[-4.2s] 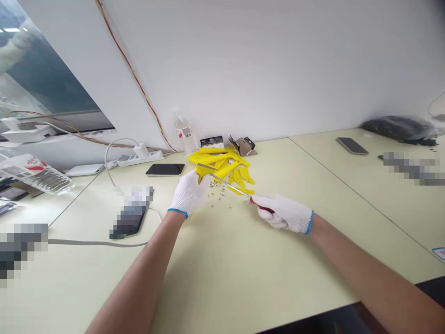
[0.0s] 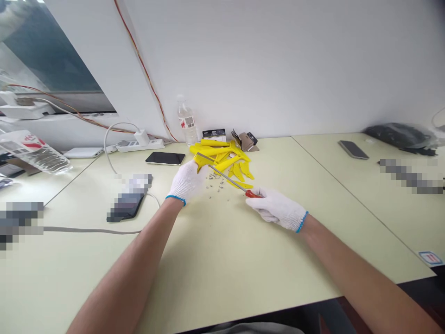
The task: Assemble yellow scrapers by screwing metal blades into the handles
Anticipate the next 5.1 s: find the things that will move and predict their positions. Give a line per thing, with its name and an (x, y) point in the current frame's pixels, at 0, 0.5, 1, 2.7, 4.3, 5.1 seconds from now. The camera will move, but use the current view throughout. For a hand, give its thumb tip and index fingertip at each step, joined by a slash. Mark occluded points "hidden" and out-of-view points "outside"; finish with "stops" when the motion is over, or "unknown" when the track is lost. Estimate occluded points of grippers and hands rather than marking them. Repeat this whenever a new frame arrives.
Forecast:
red-handled screwdriver: (246, 192) (248, 189) (247, 189) (246, 193) (291, 186) (291, 186)
right hand: (246, 200)/(253, 203) (249, 192)/(253, 200) (248, 196)/(255, 196) (246, 189)/(250, 204) (243, 182)/(246, 193) (227, 193)/(233, 203)

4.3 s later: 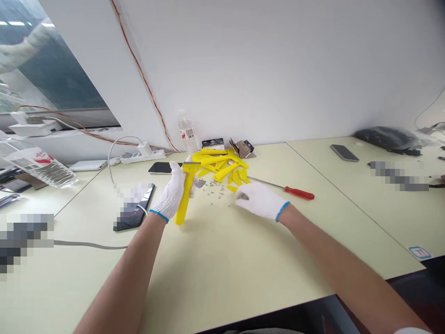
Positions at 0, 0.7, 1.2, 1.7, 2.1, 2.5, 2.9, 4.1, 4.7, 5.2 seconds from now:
yellow scraper with metal blade: hidden hidden (219, 182) (222, 184) (221, 184) (221, 182) (221, 183) (195, 192) (215, 181) (220, 183)
right hand: (242, 188)/(245, 198) (228, 199)/(233, 209) (227, 187)/(227, 181) (234, 186)/(240, 198) (240, 182)/(237, 200) (230, 190)/(232, 201) unknown

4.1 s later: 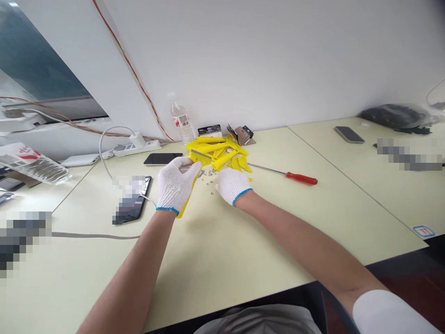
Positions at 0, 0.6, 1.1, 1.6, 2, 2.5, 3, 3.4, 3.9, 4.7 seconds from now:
yellow scraper with metal blade: (193, 181) (212, 168) (218, 171) stops
left hand: (201, 163)/(197, 163) (217, 172)/(215, 171) (224, 176)/(223, 175) (227, 177)/(225, 177) (231, 176)/(227, 177) (232, 176)/(227, 179) (232, 176)/(227, 180) (231, 177)/(228, 182) (233, 178)/(229, 180) (227, 177)/(226, 184)
right hand: (217, 173)/(223, 186) (224, 169)/(230, 178) (226, 170)/(234, 182) (226, 166)/(228, 172) (223, 171)/(225, 169) (233, 158)/(224, 177) (232, 161)/(223, 174) (229, 168)/(225, 174) (230, 164)/(231, 175) (227, 165)/(229, 174)

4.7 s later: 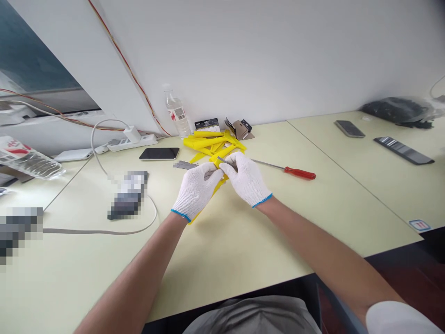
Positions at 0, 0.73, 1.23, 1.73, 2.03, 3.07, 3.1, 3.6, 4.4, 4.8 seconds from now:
left hand: (224, 172)/(222, 179) (225, 170)/(225, 174) (225, 171)/(221, 179) (222, 171)/(220, 178) (221, 171)/(220, 173) (220, 175)/(218, 166) (220, 176)/(218, 167) (222, 172)/(224, 170) (218, 174)/(207, 153) (220, 174)/(216, 183)

